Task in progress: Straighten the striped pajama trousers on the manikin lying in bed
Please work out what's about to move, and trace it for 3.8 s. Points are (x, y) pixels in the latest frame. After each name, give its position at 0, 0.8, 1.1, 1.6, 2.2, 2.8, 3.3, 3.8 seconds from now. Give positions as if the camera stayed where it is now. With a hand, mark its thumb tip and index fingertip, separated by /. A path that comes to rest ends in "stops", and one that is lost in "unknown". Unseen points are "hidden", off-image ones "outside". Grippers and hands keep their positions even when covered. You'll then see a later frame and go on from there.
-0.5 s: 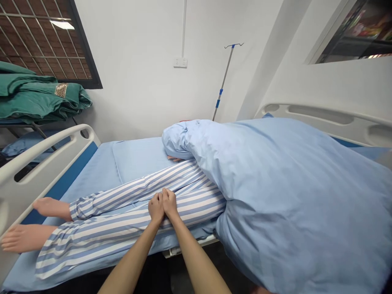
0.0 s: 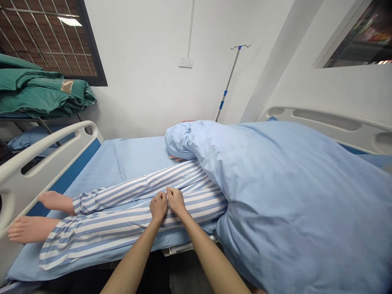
left hand: (163, 193)/(165, 199) (173, 189)/(174, 197) (173, 190)/(175, 197) (175, 192)/(177, 199) (182, 191)/(185, 198) (184, 193)/(186, 199) (194, 182)/(196, 189) (193, 187)/(195, 191)
right hand: (168, 187)/(168, 198) (176, 188)/(174, 197) (176, 186)/(174, 196) (182, 186)/(180, 196) (187, 185)/(187, 194) (189, 185)/(189, 194) (197, 182)/(195, 189) (200, 181)/(201, 189)

